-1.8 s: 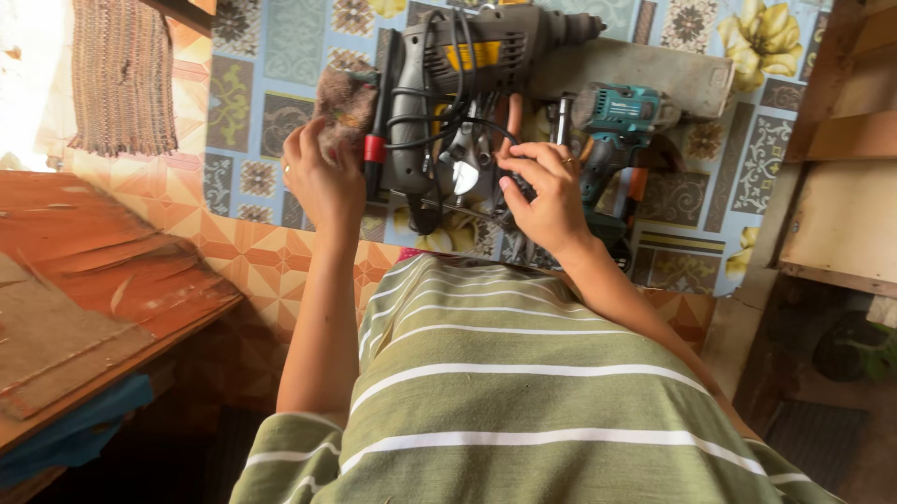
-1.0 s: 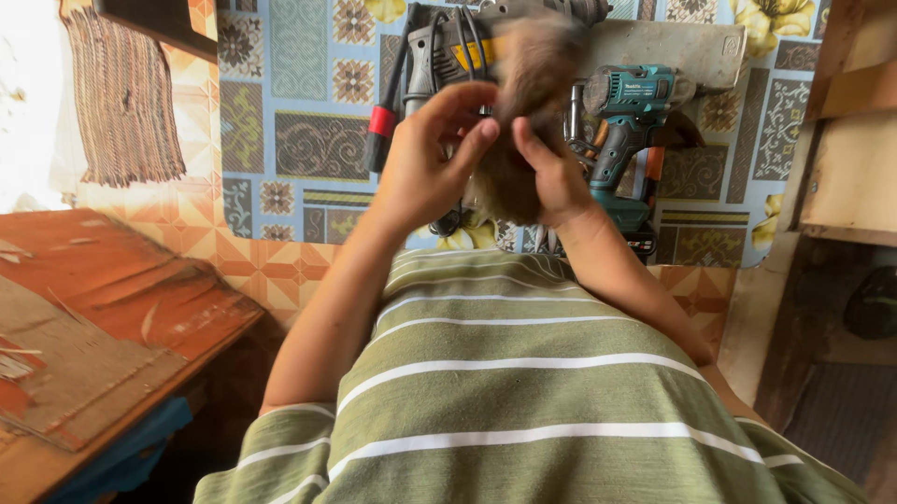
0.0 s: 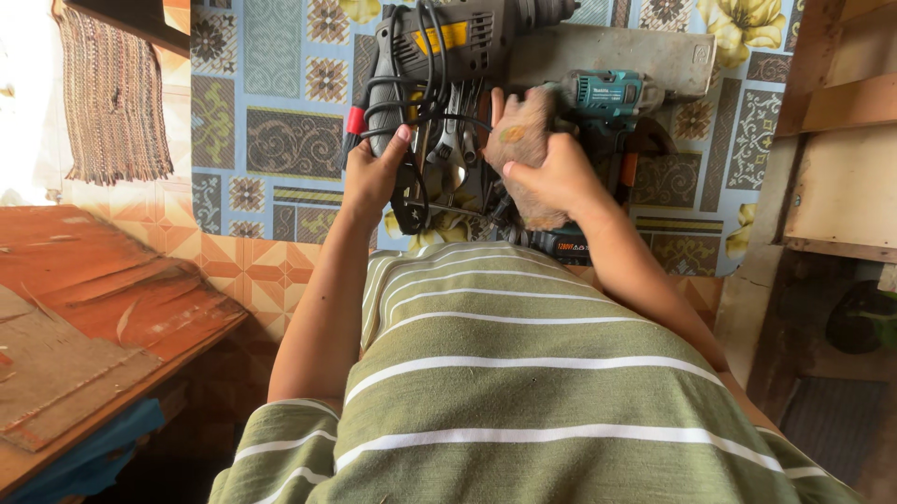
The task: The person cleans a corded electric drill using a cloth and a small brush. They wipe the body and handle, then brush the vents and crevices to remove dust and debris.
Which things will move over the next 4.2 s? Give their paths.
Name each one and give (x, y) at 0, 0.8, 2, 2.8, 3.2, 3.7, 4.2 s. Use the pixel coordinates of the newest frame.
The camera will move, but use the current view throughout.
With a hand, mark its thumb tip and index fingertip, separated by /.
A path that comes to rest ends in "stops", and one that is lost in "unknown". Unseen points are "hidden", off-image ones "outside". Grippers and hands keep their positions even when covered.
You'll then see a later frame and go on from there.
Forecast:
brown cleaning cloth: (524, 147) (518, 141) (560, 97) (654, 24) outside outside (673, 47)
grey and yellow corded drill: (435, 49) (421, 45) outside outside outside outside outside
black drill power cord: (418, 101) (402, 95) (478, 66) (535, 66) outside (596, 44) (575, 106)
small black brush with red collar: (356, 120) (356, 120) (356, 120) (356, 120) (356, 120) (278, 20) (366, 8)
left hand: (408, 132)/(408, 144) (396, 122)/(395, 139) (479, 112)/(474, 118) (547, 116)/(432, 2) (543, 116)/(461, 24) (281, 63)/(242, 36) (395, 32)/outside
right hand: (508, 169)/(513, 149) (504, 155)/(500, 136) outside outside outside outside outside

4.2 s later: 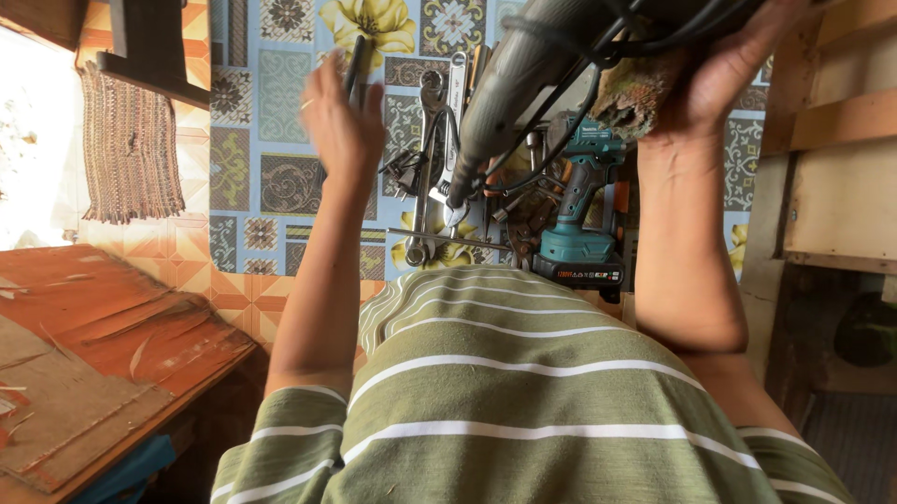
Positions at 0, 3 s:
brown cleaning cloth: (638, 92) outside
grey and yellow corded drill: (575, 31) outside
black drill power cord: (554, 147) (544, 51)
small black brush with red collar: (356, 73) (375, 115)
left hand: (385, 89)/(353, 59) (508, 54)/outside
right hand: (776, 5)/outside outside

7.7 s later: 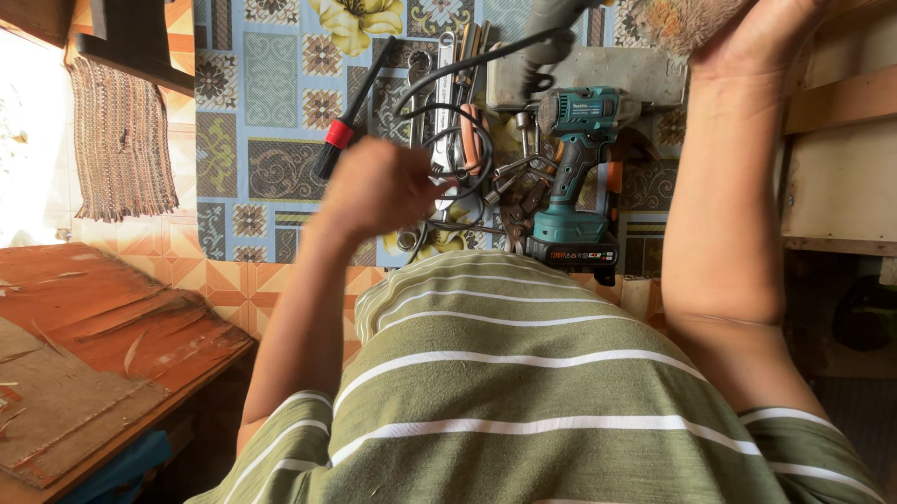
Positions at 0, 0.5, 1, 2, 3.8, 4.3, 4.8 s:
brown cleaning cloth: (687, 21) (634, 29) (565, 18) (550, 13) hidden (571, 122) hidden
grey and yellow corded drill: (555, 21) (534, 27) (507, 14) (486, 9) hidden hidden (454, 74)
black drill power cord: (448, 119) (434, 149) (492, 142) (480, 136) (492, 138) (501, 170) (498, 135)
left hand: (449, 185)/(421, 198) (423, 52)/(403, 3) (571, 252)/(573, 232) (540, 219)/(545, 198) (466, 198)/(446, 202) (506, 147)/(475, 175) (474, 212)/(473, 228)

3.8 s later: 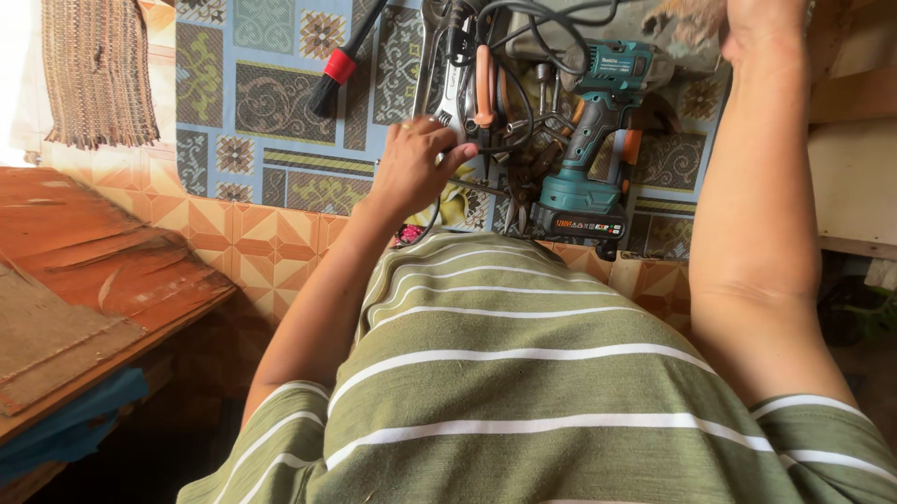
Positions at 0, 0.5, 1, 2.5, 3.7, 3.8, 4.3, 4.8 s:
brown cleaning cloth: hidden (612, 70) hidden (540, 52) (532, 97) (556, 77) (598, 87) (514, 124)
black drill power cord: (512, 84) (523, 118) (523, 78) (482, 153) (494, 132) (487, 138) (450, 183) (467, 166)
left hand: (475, 149)/(452, 152) (533, 91)/(492, 121) (485, 164)/(481, 183) (457, 191)/(447, 188) (483, 147)/(474, 169) (456, 172)/(451, 193) (331, 261)/(330, 278) (458, 182)/(445, 191)

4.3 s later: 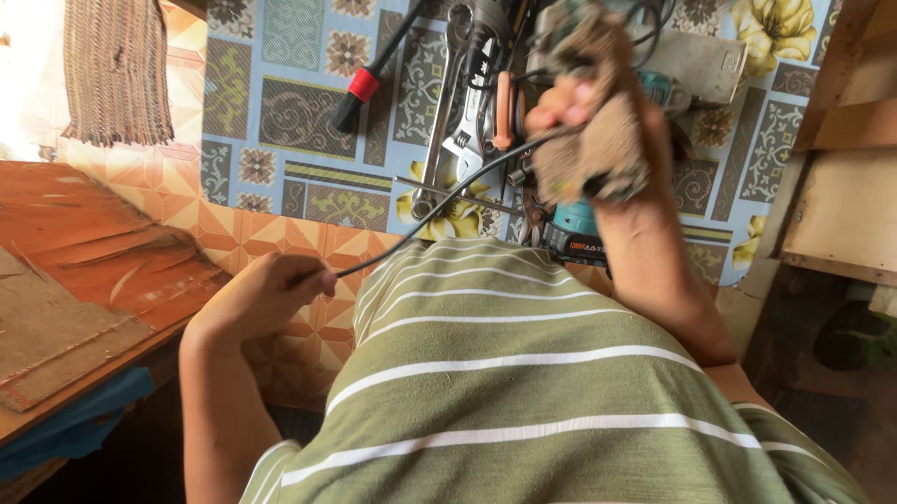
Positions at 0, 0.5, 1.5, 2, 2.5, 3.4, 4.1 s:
brown cleaning cloth: (591, 112) (510, 145) (608, 80) (451, 170) (455, 144) (555, 75) (526, 51)
black drill power cord: (448, 199) (465, 184) (442, 191) (438, 245) (508, 90) (419, 180) (460, 163)
left hand: (331, 272)/(330, 288) (456, 198)/(445, 207) (313, 296)/(316, 301) (358, 231)/(374, 269) (444, 191)/(456, 186) (296, 273)/(300, 283) (468, 142)/(469, 127)
right hand: (627, 64)/(594, 50) (545, 101)/(499, 141) (625, 14)/(602, 16) (460, 160)/(431, 153) (488, 101)/(450, 119) (591, 19)/(549, 45) outside/(514, 7)

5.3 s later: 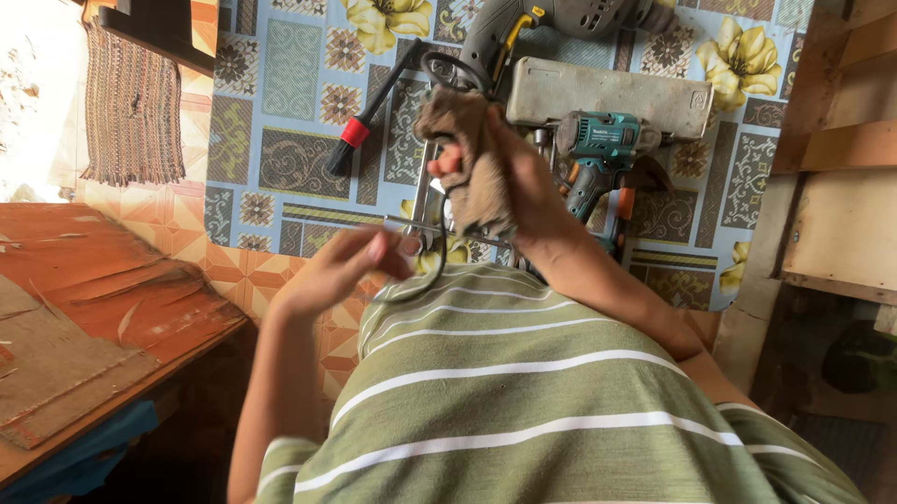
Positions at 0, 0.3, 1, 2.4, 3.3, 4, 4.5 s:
brown cleaning cloth: (468, 154) (466, 158) (531, 183) (443, 137) (474, 103) (478, 129) (560, 122)
black drill power cord: (442, 245) (455, 90) (427, 144) (384, 110) (389, 132) (321, 154) (431, 121)
left hand: (385, 244)/(411, 250) (457, 194)/(437, 177) (424, 172)/(440, 177) (426, 148)/(427, 141) (266, 161)/(299, 191) (102, 216)/(162, 244) (363, 99)/(380, 133)
right hand: (498, 110)/(452, 114) (506, 126)/(448, 131) (552, 156)/(522, 161) (458, 180)/(446, 106) (476, 118)/(487, 90) (483, 143)/(486, 118) (607, 97)/(583, 73)

